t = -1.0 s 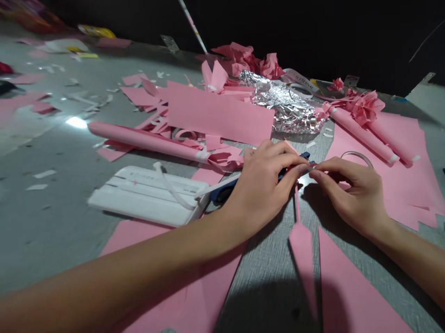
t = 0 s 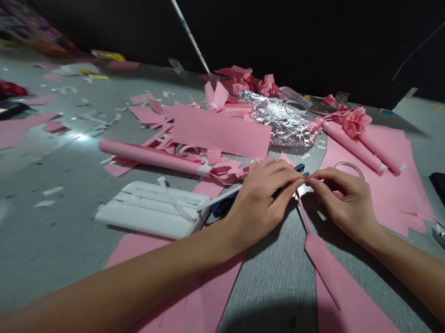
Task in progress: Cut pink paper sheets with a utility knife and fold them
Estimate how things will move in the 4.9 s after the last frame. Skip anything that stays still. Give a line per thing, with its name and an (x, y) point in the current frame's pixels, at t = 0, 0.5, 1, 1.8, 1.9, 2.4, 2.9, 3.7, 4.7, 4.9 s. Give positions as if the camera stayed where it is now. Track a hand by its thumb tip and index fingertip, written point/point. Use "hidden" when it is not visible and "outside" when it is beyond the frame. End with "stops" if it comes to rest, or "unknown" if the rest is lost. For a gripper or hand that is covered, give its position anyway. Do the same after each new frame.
pink paper strip with a wide pointed end: (313, 244) (335, 234) (330, 230) (324, 236) (323, 236) (327, 238) (324, 235) (325, 236) (323, 228) (326, 232)
right hand: (311, 179)/(306, 184) (306, 184)/(303, 187) (312, 181)/(314, 188) (307, 187)/(297, 186) (308, 187)/(296, 186) (308, 189)/(297, 196) (303, 189)/(298, 191) (310, 188)/(305, 195) stops

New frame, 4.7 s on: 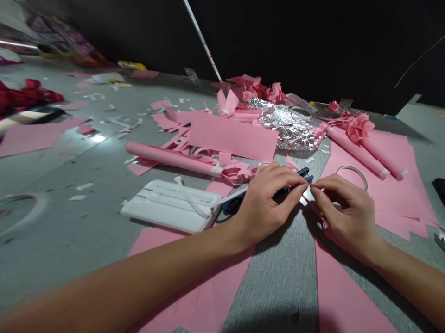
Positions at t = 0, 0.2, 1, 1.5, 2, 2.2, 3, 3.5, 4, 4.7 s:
pink paper strip with a wide pointed end: (325, 228) (328, 231) (327, 230) (327, 229) (324, 233) (321, 233) (312, 212) (314, 215) (322, 226) (329, 234)
right hand: (314, 188)/(308, 195) (315, 188)/(310, 195) (314, 188)/(302, 189) (312, 189)/(301, 188) (314, 189)/(310, 193) (313, 191)/(310, 194) (313, 194)/(306, 191) (312, 193)/(304, 190) (313, 192)/(304, 190) (316, 189)/(306, 194)

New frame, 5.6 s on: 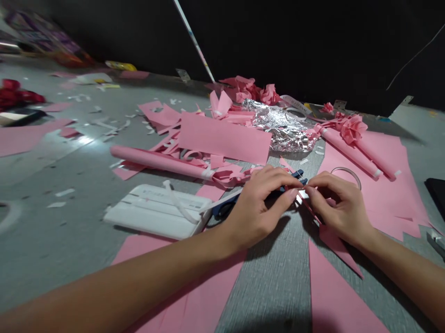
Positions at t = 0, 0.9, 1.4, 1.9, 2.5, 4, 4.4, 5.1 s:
pink paper strip with a wide pointed end: (327, 236) (315, 252) (319, 248) (311, 235) (316, 212) (341, 251) (346, 246) (342, 248)
pink paper chain: (248, 173) (248, 173) hidden hidden hidden (294, 201) stops
left hand: (295, 189)/(303, 191) (299, 191)/(300, 195) (301, 187)/(299, 196) (297, 189)/(294, 198) (300, 188)/(296, 197) (293, 183)/(293, 195) stops
right hand: (307, 189)/(303, 194) (308, 197)/(296, 199) (302, 194)/(310, 188) (300, 192)/(295, 201) (313, 187)/(309, 187) (298, 193)/(294, 200) stops

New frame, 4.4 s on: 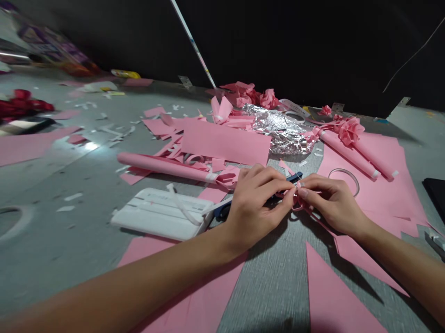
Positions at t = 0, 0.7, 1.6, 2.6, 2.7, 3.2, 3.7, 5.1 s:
pink paper strip with a wide pointed end: (343, 245) (339, 247) (338, 253) (330, 260) (332, 259) (343, 254) (350, 248) (331, 271)
pink paper chain: (296, 203) (295, 200) (294, 203) (293, 204) (288, 196) (294, 204) (293, 209) (285, 191)
left hand: (292, 185)/(293, 194) (292, 185)/(293, 195) (295, 186)/(296, 194) (297, 190)/(296, 197) (302, 195)/(300, 194) (292, 191)/(310, 201) (295, 196)/(306, 201) (293, 190)/(290, 180)
right hand: (296, 191)/(294, 201) (297, 191)/(294, 200) (296, 192)/(291, 202) (294, 195)/(291, 204) (296, 195)/(292, 201) (295, 201)/(293, 206) (292, 208)/(292, 210) (296, 201)/(294, 206)

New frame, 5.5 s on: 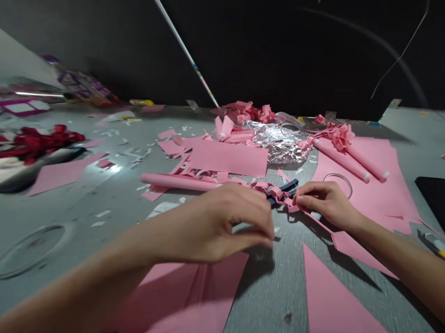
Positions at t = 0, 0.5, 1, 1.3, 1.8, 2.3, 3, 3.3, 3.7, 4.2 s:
pink paper strip with a wide pointed end: (342, 241) (325, 261) (326, 231) (340, 208) (339, 191) (334, 183) (331, 174) (333, 174) (336, 183) (338, 178)
pink paper chain: (274, 191) (286, 198) (285, 201) (288, 202) (293, 203) (297, 213) hidden hidden hidden hidden
left hand: (275, 238)/(270, 258) (298, 200)/(300, 205) (282, 186)/(282, 195) (286, 194)/(289, 197) (288, 198)/(297, 194) (293, 205)/(301, 198) (293, 206)/(304, 201) (293, 200)/(301, 191) (293, 200)/(297, 205) (297, 204)/(299, 202)
right hand: (293, 200)/(294, 204) (294, 204)/(298, 203) (297, 223)/(296, 205) (298, 209)/(296, 211) (300, 205)/(298, 201) (297, 203)/(300, 194) (295, 201)/(299, 201) (298, 202)/(300, 203) (294, 203)/(294, 205) (300, 200)/(303, 202)

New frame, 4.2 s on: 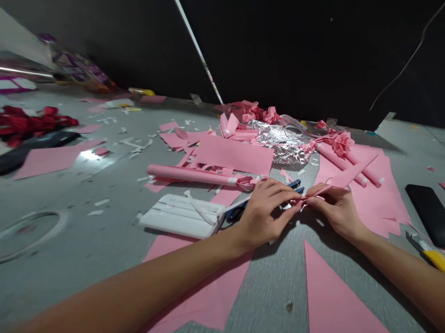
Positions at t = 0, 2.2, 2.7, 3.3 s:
pink paper strip with a wide pointed end: (340, 180) (344, 186) (348, 195) (342, 162)
right hand: (306, 198)/(307, 201) (314, 182)/(312, 179) (310, 184)/(310, 181) (342, 164)/(338, 167)

